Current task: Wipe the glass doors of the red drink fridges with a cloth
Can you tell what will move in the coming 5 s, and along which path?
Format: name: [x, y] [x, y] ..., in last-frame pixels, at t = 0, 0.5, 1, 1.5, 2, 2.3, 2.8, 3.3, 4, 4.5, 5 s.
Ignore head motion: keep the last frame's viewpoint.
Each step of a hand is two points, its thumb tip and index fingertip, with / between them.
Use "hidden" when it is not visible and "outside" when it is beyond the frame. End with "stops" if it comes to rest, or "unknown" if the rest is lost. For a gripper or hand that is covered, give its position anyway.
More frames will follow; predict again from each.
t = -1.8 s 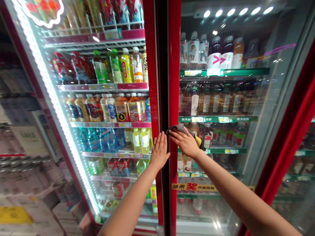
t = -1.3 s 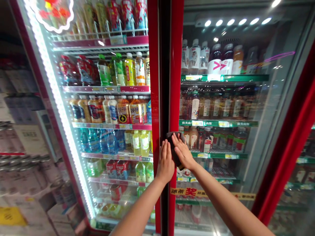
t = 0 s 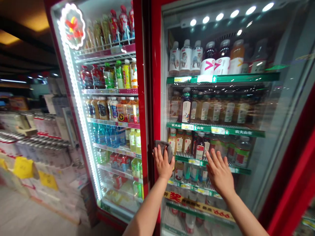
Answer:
gray and yellow cleaning cloth: [164, 151] [172, 155] [191, 154] [201, 160] [216, 158] [229, 152] [249, 154] [277, 156] [259, 181] [254, 171] [235, 181]
left hand: [171, 153]/[165, 143] [177, 159]/[175, 147] [192, 161]/[197, 150] [202, 165]/[217, 159] [218, 164]/[238, 162] [232, 159]/[253, 153] [253, 165]/[274, 165] [274, 165]/[303, 168] [256, 187]/[278, 194] [253, 179]/[273, 180] [235, 184]/[248, 186]
right hand: [210, 165]/[207, 154] [212, 166]/[208, 152] [241, 178]/[242, 163] [244, 179]/[242, 162] [257, 186]/[246, 166] [272, 188]/[274, 170] [285, 201]/[288, 180] outside [314, 227]/[311, 201] outside/[308, 203] [298, 223]/[290, 199]

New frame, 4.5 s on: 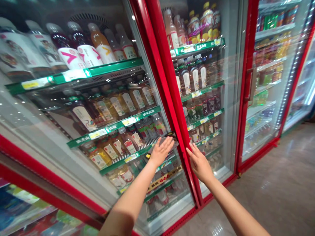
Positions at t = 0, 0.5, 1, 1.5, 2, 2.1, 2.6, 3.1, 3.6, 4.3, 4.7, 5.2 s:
gray and yellow cleaning cloth: [165, 144] [159, 160] [145, 169] [131, 175] [100, 192] [91, 204] [92, 215] [97, 211] [104, 205] [114, 192] [140, 178] [138, 175]
left hand: [167, 150]/[174, 143] [159, 162]/[166, 156] [145, 172]/[151, 164] [136, 180]/[136, 171] [111, 193]/[101, 186] [102, 200]/[90, 198] [98, 209]/[78, 215] [106, 206]/[93, 205] [112, 204]/[104, 200] [122, 192]/[118, 184] [142, 181]/[144, 175] [146, 179]/[143, 173]
right hand: [193, 159]/[185, 148] [186, 162]/[176, 153] [170, 168]/[158, 163] [152, 169]/[136, 170] [145, 167]/[134, 163] [145, 168]/[135, 163] [145, 167]/[134, 164] [157, 180]/[146, 179] [165, 180]/[158, 177] [163, 174]/[156, 175] [163, 174]/[156, 173] [179, 165]/[173, 161]

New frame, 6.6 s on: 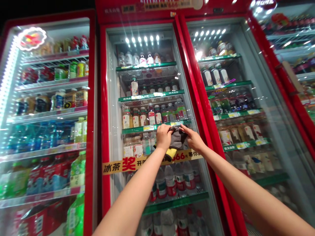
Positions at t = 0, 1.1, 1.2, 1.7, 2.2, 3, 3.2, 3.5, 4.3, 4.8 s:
gray and yellow cleaning cloth: [176, 139] [178, 138] [177, 132] [192, 124] [200, 135] [207, 142] [197, 141] [196, 138] [186, 146] [183, 143]
left hand: [171, 132]/[172, 131] [168, 147]/[164, 131] [167, 148]/[164, 131] [168, 146]/[165, 130] stops
right hand: [189, 139]/[179, 125] [174, 142]/[171, 132] [173, 137]/[168, 127] [186, 131]/[185, 120] [205, 147]/[195, 136] [211, 150]/[201, 139] [199, 154]/[193, 142] [191, 143]/[192, 132] [185, 153]/[178, 144] [181, 150]/[174, 141]

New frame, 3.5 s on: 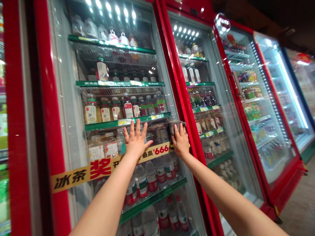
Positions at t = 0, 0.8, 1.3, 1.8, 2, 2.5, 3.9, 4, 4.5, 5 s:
gray and yellow cleaning cloth: [178, 131] [169, 140] [166, 136] [156, 141] [155, 128] [146, 128] [106, 153] [93, 148] [64, 157] [69, 149]
right hand: [173, 136]/[174, 125] [168, 147]/[161, 139] [164, 144]/[157, 135] [155, 150]/[145, 143] [149, 135]/[145, 125] [141, 137]/[136, 128] [101, 168]/[79, 167] [88, 161]/[65, 161] [62, 174]/[42, 178] [66, 173]/[43, 179]

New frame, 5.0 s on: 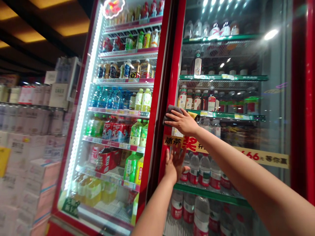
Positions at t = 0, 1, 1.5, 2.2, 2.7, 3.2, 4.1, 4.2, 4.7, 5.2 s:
gray and yellow cleaning cloth: [176, 115] [226, 132] [261, 143] [281, 144] [282, 139] [280, 150] [267, 144] [254, 137] [239, 136] [215, 133]
left hand: [186, 165]/[185, 148] [187, 165]/[185, 146] [187, 161]/[187, 145] [213, 166]/[217, 141] [211, 166]/[216, 141] stops
right hand: [172, 129]/[163, 128] [213, 141]/[208, 129] [240, 144]/[243, 130] [264, 148]/[269, 134] [268, 144]/[273, 130] [261, 155]/[266, 141] [253, 150]/[248, 137] [246, 144]/[242, 131] [230, 144]/[225, 131] [205, 141]/[200, 130]

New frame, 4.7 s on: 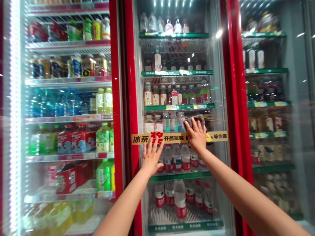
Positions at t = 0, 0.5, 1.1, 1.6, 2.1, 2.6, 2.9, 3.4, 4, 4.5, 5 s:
gray and yellow cleaning cloth: [195, 126] [177, 127] [156, 130] [144, 141] [148, 157] [163, 154] [186, 145] [205, 147] [205, 149] [227, 150] [229, 164]
left hand: [163, 164]/[164, 141] [151, 171]/[153, 148] [147, 176]/[145, 153] [140, 182]/[136, 160] [139, 188]/[133, 165] [148, 180]/[142, 156] [158, 173]/[154, 148] [172, 171]/[170, 143] [172, 168]/[170, 142] stops
right hand: [190, 134]/[185, 124] [171, 136]/[165, 127] [152, 140]/[141, 134] [139, 153]/[129, 152] [144, 170]/[131, 168] [159, 166]/[148, 161] [176, 155]/[170, 145] [192, 154]/[190, 143] [199, 156]/[195, 145] [218, 152]/[219, 139] [219, 164]/[221, 152]

